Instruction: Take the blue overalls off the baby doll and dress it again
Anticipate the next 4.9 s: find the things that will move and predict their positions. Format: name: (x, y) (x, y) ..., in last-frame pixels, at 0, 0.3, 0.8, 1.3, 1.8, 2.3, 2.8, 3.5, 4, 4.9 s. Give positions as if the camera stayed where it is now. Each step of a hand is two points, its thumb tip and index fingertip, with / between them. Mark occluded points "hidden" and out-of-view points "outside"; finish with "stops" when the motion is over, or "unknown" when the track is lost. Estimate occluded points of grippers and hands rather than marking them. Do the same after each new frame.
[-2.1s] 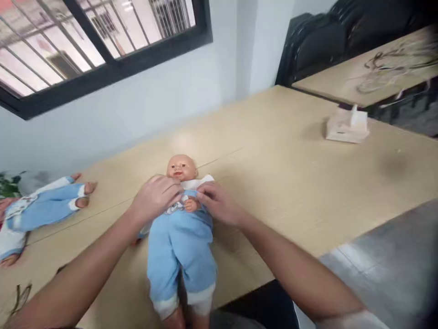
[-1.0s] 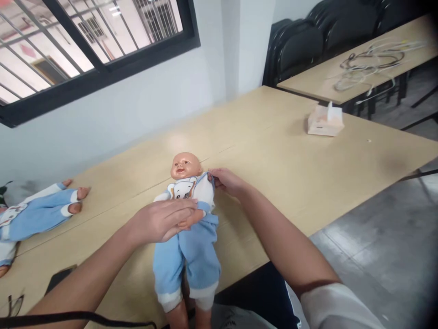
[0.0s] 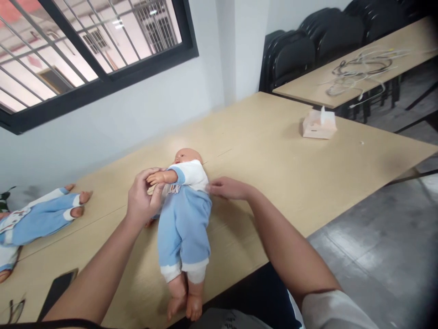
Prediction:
baby doll in white top: (186, 207) (188, 203) (192, 199) (190, 201) (189, 203) (187, 203) (195, 196) (195, 198) (195, 200) (199, 201)
blue overalls with elephant bib: (185, 219) (188, 216) (191, 211) (190, 213) (187, 216) (182, 219) (188, 211) (189, 214) (190, 215) (194, 216)
left hand: (162, 182)/(155, 170) (168, 187)/(165, 174) (224, 209)/(229, 202) (164, 271)/(164, 272) (168, 279)/(172, 276) (162, 274)/(166, 273) (160, 287)/(160, 293) (196, 300)/(199, 296) (195, 311)/(197, 312) (203, 303)/(204, 299)
right hand: (202, 188)/(212, 196) (207, 185)/(215, 189) (210, 171)/(212, 181) unknown

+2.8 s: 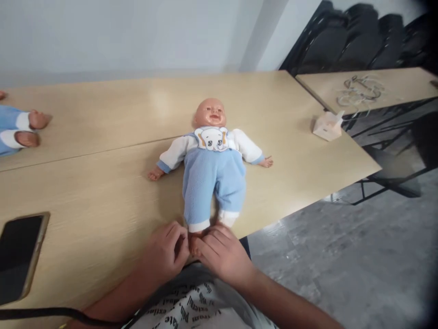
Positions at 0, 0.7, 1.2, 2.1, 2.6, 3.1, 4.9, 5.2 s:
baby doll in white top: (213, 160) (209, 161) (209, 163) (211, 166) (213, 168) (214, 167) hidden (270, 87)
blue overalls with elephant bib: (214, 174) (213, 176) (213, 177) (213, 179) (214, 183) (215, 182) hidden (262, 89)
left hand: (185, 238)/(186, 243) (226, 249)/(228, 247) (226, 257)/(233, 259) (230, 251)/(231, 249) (187, 160)/(190, 156) (188, 138)/(190, 137) (152, 125)/(153, 124) (154, 124)/(153, 125)
right hand: (197, 254)/(194, 245) (237, 225)/(235, 224) (234, 225)/(236, 233) (235, 236)/(231, 236) (239, 192)/(235, 195) (202, 129)/(189, 128) unknown

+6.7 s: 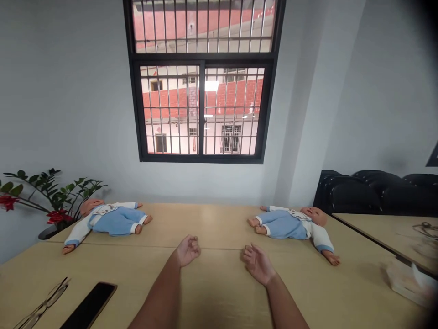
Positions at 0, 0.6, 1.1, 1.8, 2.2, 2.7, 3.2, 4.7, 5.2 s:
left hand: (196, 237)/(194, 238) (191, 236)/(189, 237) (189, 237)/(188, 238) (195, 234)/(197, 234) (196, 234)/(198, 234) (196, 234)/(198, 235) (197, 235)/(198, 235) (198, 235)/(199, 235) (206, 238)/(207, 239)
right hand: (250, 243)/(252, 251) (258, 243)/(259, 249) (250, 250)/(256, 251) (249, 244)/(254, 250) (248, 245)/(254, 250) (249, 244)/(256, 250) (254, 239)/(258, 240) unknown

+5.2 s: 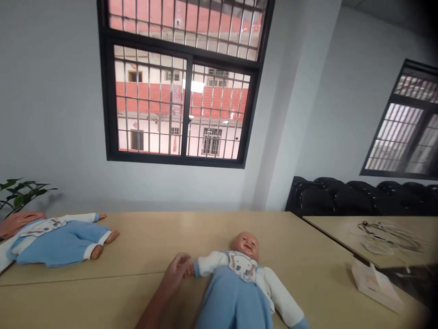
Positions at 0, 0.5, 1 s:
baby doll in white top: hidden (240, 318) (237, 309)
left hand: (190, 259)/(190, 258) (207, 281)/(211, 275) (211, 286)/(215, 275)

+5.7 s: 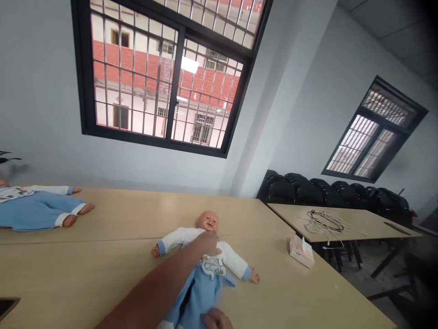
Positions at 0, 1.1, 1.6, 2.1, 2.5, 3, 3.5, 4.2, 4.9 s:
baby doll in white top: (202, 265) (197, 249) (196, 251) stops
blue overalls with elephant bib: hidden hidden hidden outside (235, 258) (223, 247) (233, 231) (201, 292) (198, 298)
left hand: (221, 252)/(219, 244) (210, 233)/(208, 228) (209, 232)/(207, 228) (217, 247)/(219, 249) (200, 270)/(203, 271) (185, 214)/(183, 213) (211, 254)/(212, 227) outside/(193, 308) (183, 266)/(182, 262)

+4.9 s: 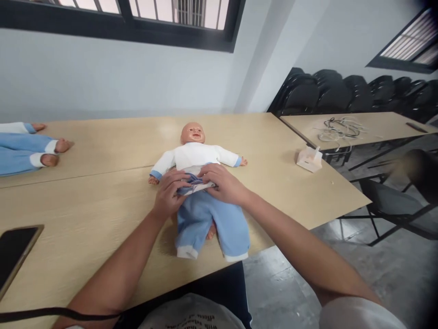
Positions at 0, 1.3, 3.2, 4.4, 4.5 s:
baby doll in white top: (197, 175) (197, 175) (198, 168) (200, 164) (202, 164)
blue overalls with elephant bib: (209, 212) (217, 214) (217, 249) (197, 239) (198, 239)
left hand: (190, 189)/(189, 185) (209, 200)/(213, 195) (189, 234)/(192, 227) (172, 209)/(169, 202) (178, 213)/(173, 197)
right hand: (207, 186)/(204, 185) (215, 198)/(216, 195) (191, 192)/(194, 199) (189, 194)/(189, 190) (187, 195)/(187, 190)

